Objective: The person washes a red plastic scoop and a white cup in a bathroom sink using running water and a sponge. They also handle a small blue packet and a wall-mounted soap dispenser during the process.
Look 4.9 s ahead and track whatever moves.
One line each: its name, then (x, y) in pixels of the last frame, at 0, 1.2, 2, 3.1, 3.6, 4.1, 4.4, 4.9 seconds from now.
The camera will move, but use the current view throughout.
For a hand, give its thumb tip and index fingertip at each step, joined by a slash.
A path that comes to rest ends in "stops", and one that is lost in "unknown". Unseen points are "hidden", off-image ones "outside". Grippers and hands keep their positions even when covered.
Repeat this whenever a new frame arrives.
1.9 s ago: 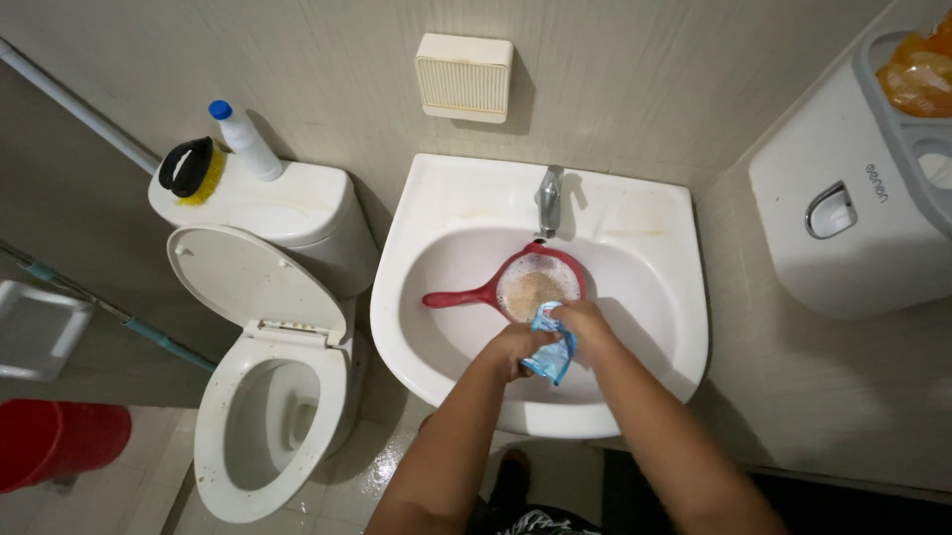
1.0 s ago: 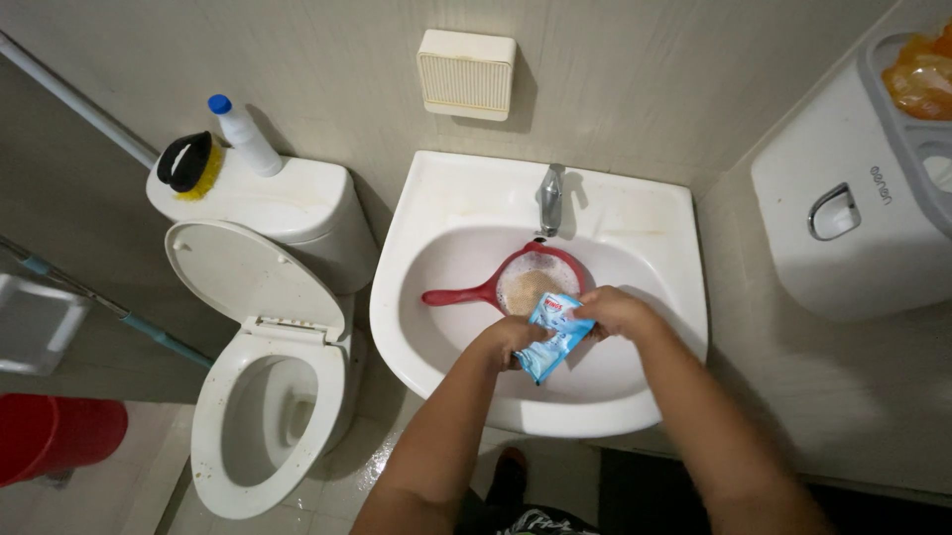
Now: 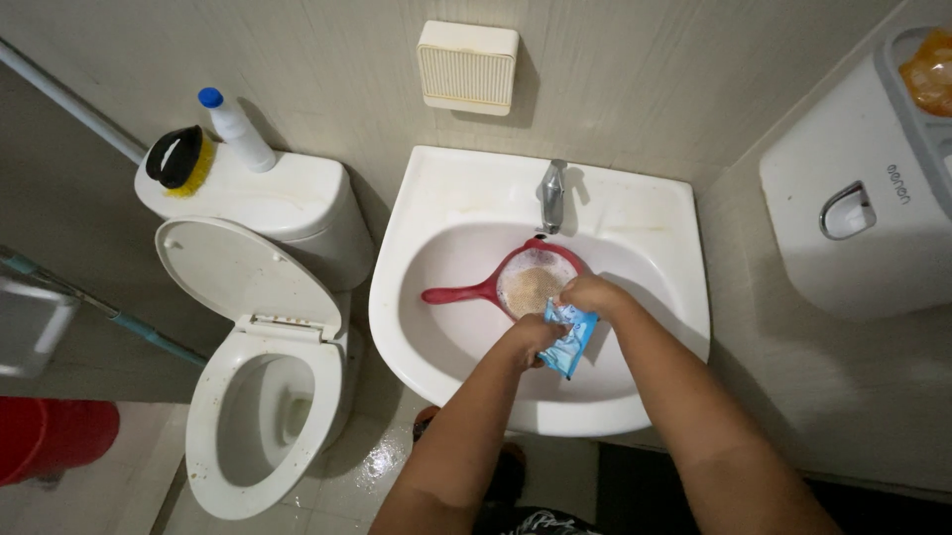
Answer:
small blue packet: (568, 337) (554, 304) (547, 321) (556, 311) (556, 315) (569, 337) (585, 346) (544, 312)
left hand: (571, 329)/(568, 333) (550, 319)/(551, 329) (548, 321)/(552, 319) (560, 314)/(560, 328) (573, 314)/(566, 329) (579, 317)/(584, 328) (580, 339)/(579, 342) (525, 305)/(529, 301)
right hand: (557, 301)/(562, 306) (545, 312)/(539, 309) (553, 292)/(550, 296) (567, 307)/(564, 307) (549, 292)/(555, 302) (565, 298)/(570, 300) (580, 304)/(584, 301) (563, 292)/(562, 282)

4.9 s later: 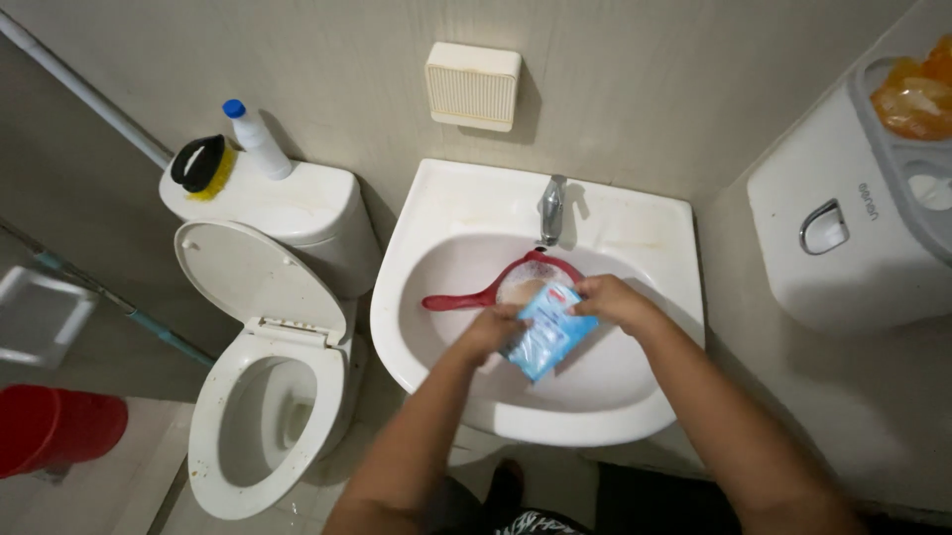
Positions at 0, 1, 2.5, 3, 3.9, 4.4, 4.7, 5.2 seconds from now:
small blue packet: (549, 331) (435, 149) (438, 132) (426, 118) (413, 47) (448, 75) (442, 76) (439, 82)
cream ribbed soap box lid: (472, 97) (472, 97) (472, 97) (472, 97) (458, 104) (437, 91) (437, 91) (442, 112)
left hand: (531, 324)/(534, 320) (416, 144)/(424, 146) (408, 156)/(428, 106) (410, 121)/(414, 109) (392, 46)/(401, 36) (423, 81)/(425, 62) (399, 102)/(398, 56) (404, 110)/(405, 83)
right hand: (568, 313)/(567, 303) (459, 144)/(465, 139) (453, 155)/(456, 153) (468, 94)/(478, 65) (448, 111)/(451, 81) (481, 84)/(480, 65) (486, 96)/(476, 80) (468, 125)/(472, 81)

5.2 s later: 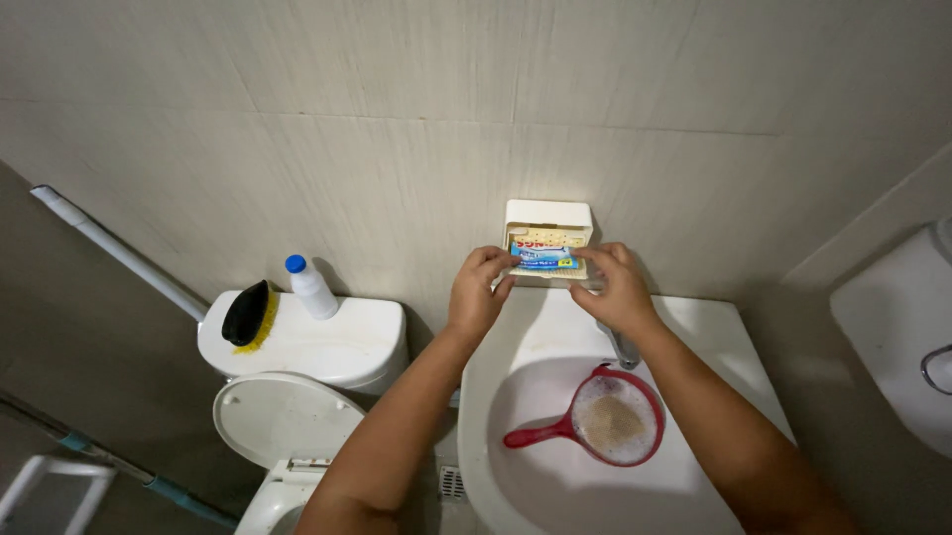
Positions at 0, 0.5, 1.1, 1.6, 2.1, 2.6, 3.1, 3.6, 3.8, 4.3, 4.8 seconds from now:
small blue packet: (544, 256) (549, 233) hidden hidden hidden hidden hidden hidden hidden hidden hidden
cream ribbed soap box lid: (546, 278) (547, 251) stops
beige sponge: (613, 422) (613, 422) (613, 422) (613, 422) (613, 422) (612, 429) (621, 416) (629, 403) (628, 406) (635, 411) (641, 404)
left hand: (512, 280)/(516, 260) (511, 244)/(513, 235) (511, 234)/(506, 233) (509, 242)/(503, 242) (524, 288)/(517, 287) (553, 365)/(561, 359) (599, 446)/(593, 419) (605, 426)/(606, 418) (626, 422)/(616, 418) (618, 418)/(615, 420) (613, 434)/(610, 410)
right hand: (573, 289)/(574, 253) (586, 250)/(585, 237) (585, 239)/(599, 237) (576, 255)/(599, 249) (577, 294)/(588, 292) (603, 405)/(601, 403) (596, 456)/(588, 410) (619, 411)/(619, 393) (625, 408)/(626, 398) (628, 414)/(635, 402) (614, 444)/(607, 423)

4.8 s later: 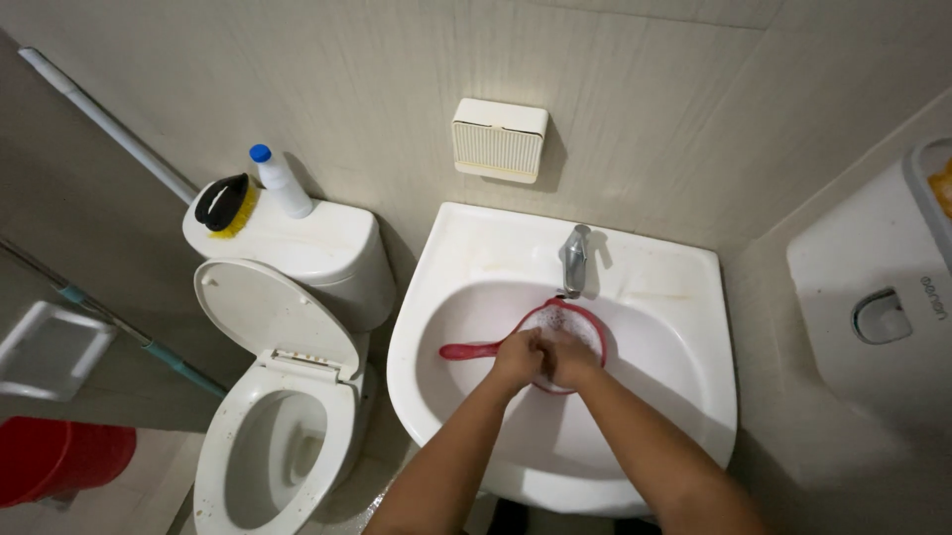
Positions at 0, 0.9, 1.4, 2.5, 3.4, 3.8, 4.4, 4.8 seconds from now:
left hand: (535, 352)/(540, 330) (568, 324)/(562, 319) (561, 324)/(551, 302) (556, 335)/(557, 322) (552, 324)/(546, 314) (541, 358)/(547, 337) (545, 328)/(525, 305) (547, 344)/(550, 325)
right hand: (539, 364)/(540, 345) (556, 304)/(562, 288) (549, 310)/(561, 304) (561, 341)/(572, 301) (553, 312)/(553, 315) (547, 338)/(550, 316) (541, 343)/(533, 321) (546, 317)/(548, 294)

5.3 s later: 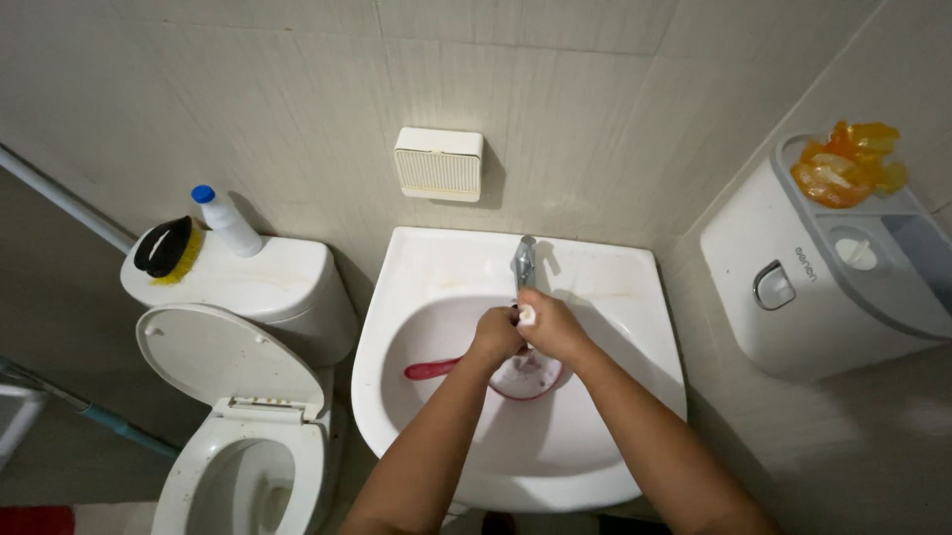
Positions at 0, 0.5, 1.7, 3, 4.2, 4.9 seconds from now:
beige sponge: (527, 315) (525, 314) (506, 353) stops
orange plastic wrapper with soap: (843, 166) (843, 166) (868, 134) (760, 101) (246, 276) (226, 253)
left hand: (528, 334)/(528, 325) (523, 331)/(522, 327) (781, 172)/(788, 143) (714, 129)/(705, 111) (252, 308)/(252, 288) (251, 284)/(234, 271)
right hand: (521, 326)/(518, 306) (519, 322)/(519, 305) (835, 194)/(871, 163) (737, 146)/(805, 121) (270, 291)/(280, 268) (272, 274)/(283, 242)

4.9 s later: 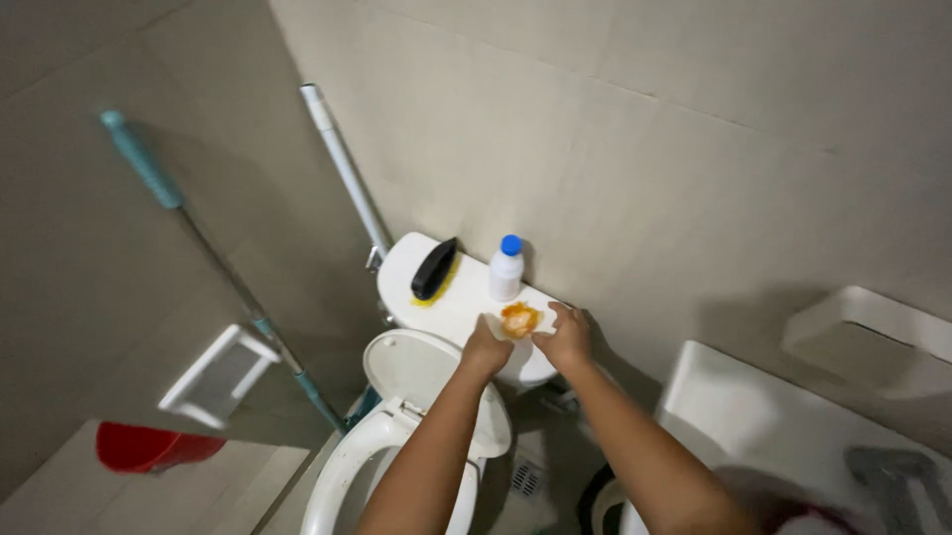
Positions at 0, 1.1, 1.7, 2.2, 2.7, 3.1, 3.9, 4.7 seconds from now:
left hand: (508, 341)/(488, 317) outside outside outside outside outside outside outside
right hand: (532, 338)/(550, 305) outside outside outside outside outside outside outside

